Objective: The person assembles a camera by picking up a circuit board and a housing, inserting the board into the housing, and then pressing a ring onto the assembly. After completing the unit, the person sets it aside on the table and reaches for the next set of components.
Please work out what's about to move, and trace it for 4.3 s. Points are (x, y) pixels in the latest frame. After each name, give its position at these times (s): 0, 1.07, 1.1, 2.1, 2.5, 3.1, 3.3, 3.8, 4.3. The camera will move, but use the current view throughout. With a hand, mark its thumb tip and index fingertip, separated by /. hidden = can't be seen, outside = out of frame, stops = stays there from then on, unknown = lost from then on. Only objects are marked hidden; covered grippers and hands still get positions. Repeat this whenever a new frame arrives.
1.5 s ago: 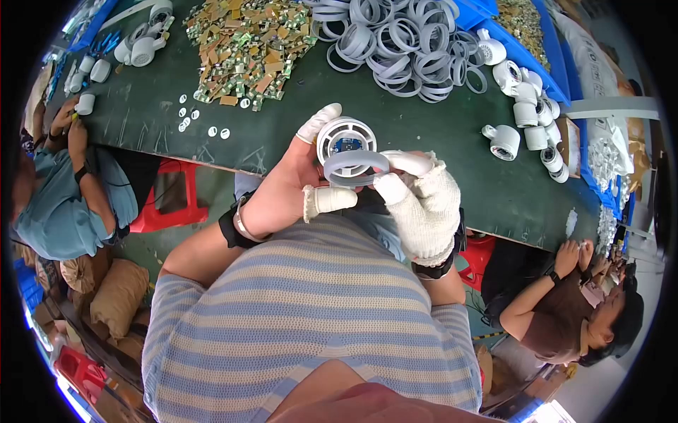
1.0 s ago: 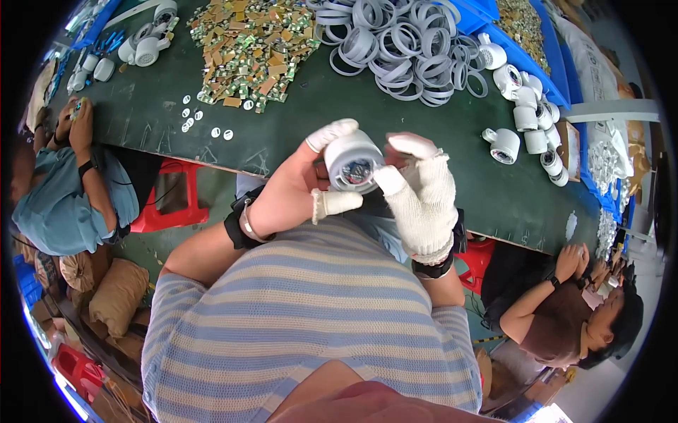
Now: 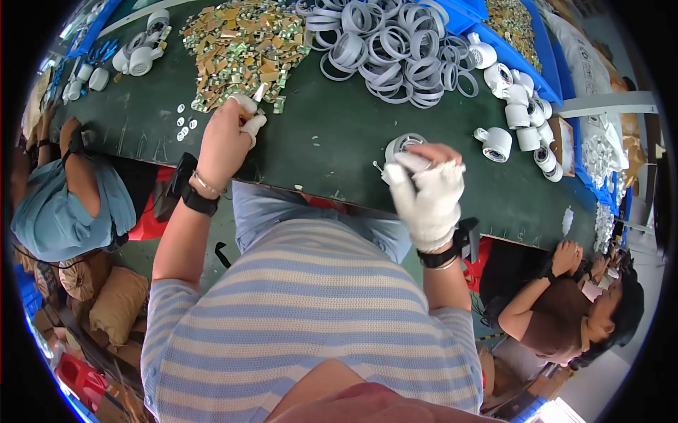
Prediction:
white camera housing: (405, 157) (371, 181) (371, 181) (370, 181) (370, 184) (372, 188) (366, 184) (361, 187) (360, 186)
gray plastic ring: (407, 149) (368, 169) (368, 169) (362, 169) (358, 172) stops
small green circuit board: hidden (344, 180) (345, 181) (350, 182) (352, 188) (353, 196) (351, 187) (352, 198) (350, 194)
left hand: (262, 121)/(251, 114) (339, 194)/(340, 173) (340, 197)/(342, 176) (342, 189)/(347, 176) (344, 192)/(348, 183) (344, 196)/(348, 190) (340, 192)/(343, 181) (341, 203)/(343, 190) (340, 200)/(343, 187)
right hand: (389, 173)/(401, 158) (364, 186)/(368, 182) (364, 186)/(368, 182) (367, 188)/(367, 182) (366, 193)/(368, 185) (364, 200)/(364, 192) (363, 199)/(366, 188) (365, 206)/(368, 195) (358, 201)/(361, 190)

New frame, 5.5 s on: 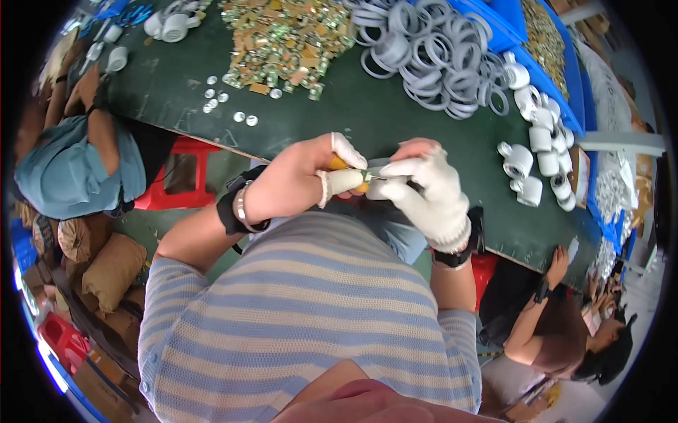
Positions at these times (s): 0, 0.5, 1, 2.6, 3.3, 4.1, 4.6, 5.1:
white camera housing: (383, 178) (165, 47) stops
white camera housing: (517, 162) (515, 160) (409, 185) (381, 151) (382, 149) (389, 171) (440, 159) (437, 162)
gray plastic ring: hidden hidden hidden (379, 178) (378, 172) (394, 186) (436, 151) (436, 154)
left hand: (351, 176)/(356, 162) (218, 71)/(203, 37) (381, 213)/(401, 146) (366, 209)/(369, 115) (371, 208)/(369, 114) (369, 200)/(377, 148) (315, 94)/(301, 85) (319, 104)/(310, 97)
right hand: (385, 188)/(388, 173) (496, 154)/(515, 136) (393, 198)/(414, 152) (398, 199)/(405, 174) (395, 194)/(400, 172) (394, 157)/(399, 145) (410, 174)/(423, 162) (411, 180)/(414, 178)

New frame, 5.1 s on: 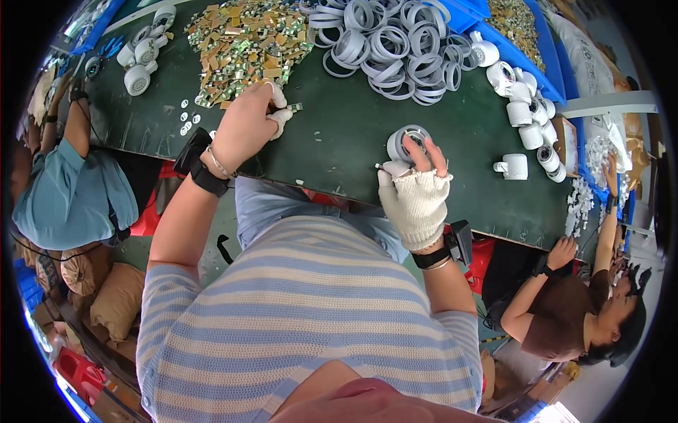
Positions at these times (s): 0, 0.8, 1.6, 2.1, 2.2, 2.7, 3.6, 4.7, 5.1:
white camera housing: (407, 150) (373, 185) (375, 177) (363, 177) (361, 178) (321, 169) (138, 80) stops
white camera housing: (514, 167) (514, 167) (514, 167) (514, 167) (514, 167) (514, 167) (386, 145) (319, 187) (333, 197)
gray plastic ring: (410, 143) (381, 167) (362, 165) (361, 164) (359, 164) hidden hidden hidden hidden
small green circuit board: (295, 108) (350, 169) (356, 183) (349, 181) (348, 186) (289, 146) hidden hidden hidden
left hand: (287, 113)/(278, 107) (342, 178)/(347, 160) (347, 191)/(350, 176) (339, 189)/(341, 176) (340, 191)/(341, 179) (278, 155)/(277, 138) (358, 174)/(353, 116) (307, 208)/(345, 175) (313, 209)/(352, 184)
right hand: (388, 173)/(391, 170) (368, 177)/(371, 170) (369, 188)/(371, 180) (360, 190)/(365, 179) (360, 190)/(363, 180) (366, 179)/(370, 152) (371, 170)/(408, 123) (385, 195)/(381, 186) (380, 166)/(364, 162)

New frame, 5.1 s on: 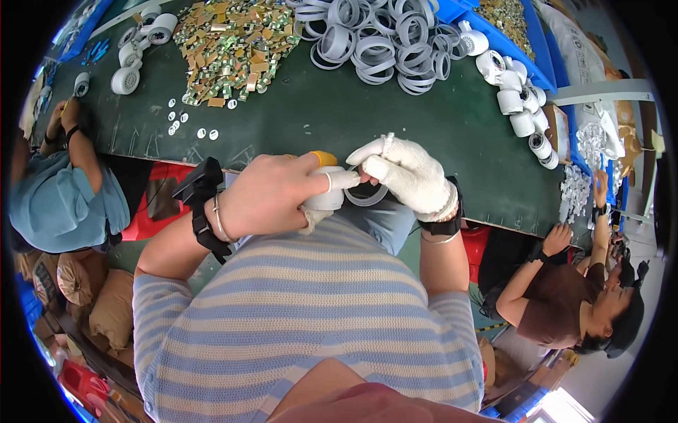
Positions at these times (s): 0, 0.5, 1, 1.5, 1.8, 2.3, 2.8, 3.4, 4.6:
white camera housing: (326, 190) (324, 154) (336, 141) (337, 146) (336, 146) (343, 176) (404, 148) (396, 137) (374, 176)
gray plastic ring: (364, 186) (378, 129) (347, 163) (346, 169) (345, 168) (355, 184) (412, 144) (402, 126) hidden
small green circuit board: hidden hidden hidden hidden hidden hidden hidden (315, 135) (347, 178)
left hand: (307, 203)/(345, 176) (328, 170)/(335, 119) (338, 196)/(327, 107) (339, 202)/(329, 111) (338, 204)/(330, 111) (348, 211)/(365, 157) (221, 110)/(219, 97) (301, 129)/(309, 117) (335, 187)/(341, 173)
right hand: (373, 157)/(356, 155) (380, 169)/(388, 151) (379, 166)/(370, 151) (378, 170)/(367, 156) (378, 169)/(367, 156) (331, 187)/(346, 140) (403, 113)/(415, 118) (394, 156)/(394, 149) (361, 186)/(366, 177)

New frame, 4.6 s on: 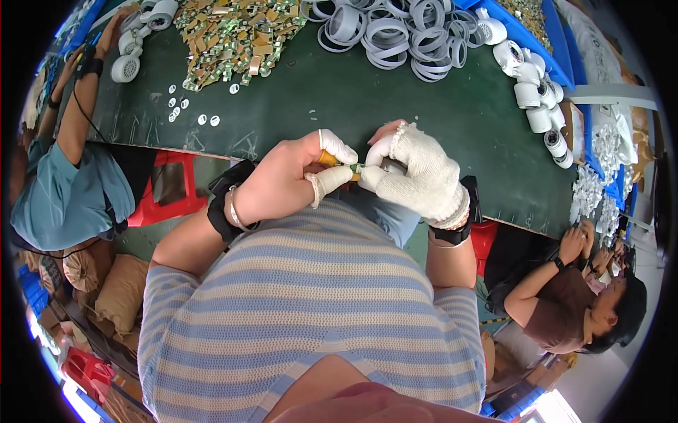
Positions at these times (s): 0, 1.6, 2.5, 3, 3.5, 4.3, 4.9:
white camera housing: (383, 167) (113, 78) stops
white camera housing: hidden hidden (504, 108) (427, 138) (287, 138) (296, 143) (267, 140)
gray plastic ring: hidden hidden hidden hidden hidden (344, 69) (331, 96)
left hand: (341, 177)/(348, 163) (67, 112)/(170, 22) (31, 194)/(179, 2) (337, 189)/(346, 117) (286, 146)/(292, 110) (311, 167)/(299, 109) (282, 167)/(276, 104)
right hand: (370, 178)/(375, 168) (548, 93)/(547, 96) (498, 109)/(514, 110) (412, 151)/(442, 129) (384, 90)/(388, 73) (352, 95)/(350, 85) (338, 127)/(333, 118)

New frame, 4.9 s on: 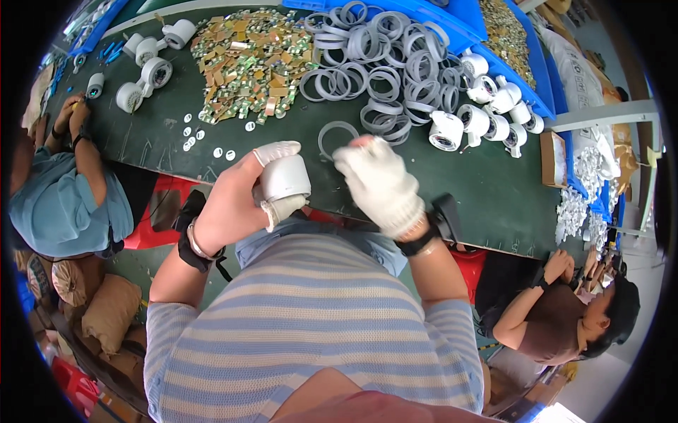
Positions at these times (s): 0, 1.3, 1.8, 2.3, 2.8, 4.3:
white camera housing: (285, 179) (349, 177) (353, 190) (386, 199) (413, 178) (392, 184)
gray plastic ring: (339, 141) (360, 200) (357, 201) (394, 207) (416, 170) (390, 171)
left hand: (297, 203)/(294, 146) (351, 231)/(342, 141) (353, 232)/(354, 159) (336, 212)/(341, 155) (281, 115)/(276, 103) (354, 204)/(360, 186)
right hand: (344, 169)/(341, 161) (382, 211)/(376, 191) (377, 197)/(386, 165) (386, 177)/(384, 178) (392, 202)/(401, 189) (381, 200)/(382, 195)

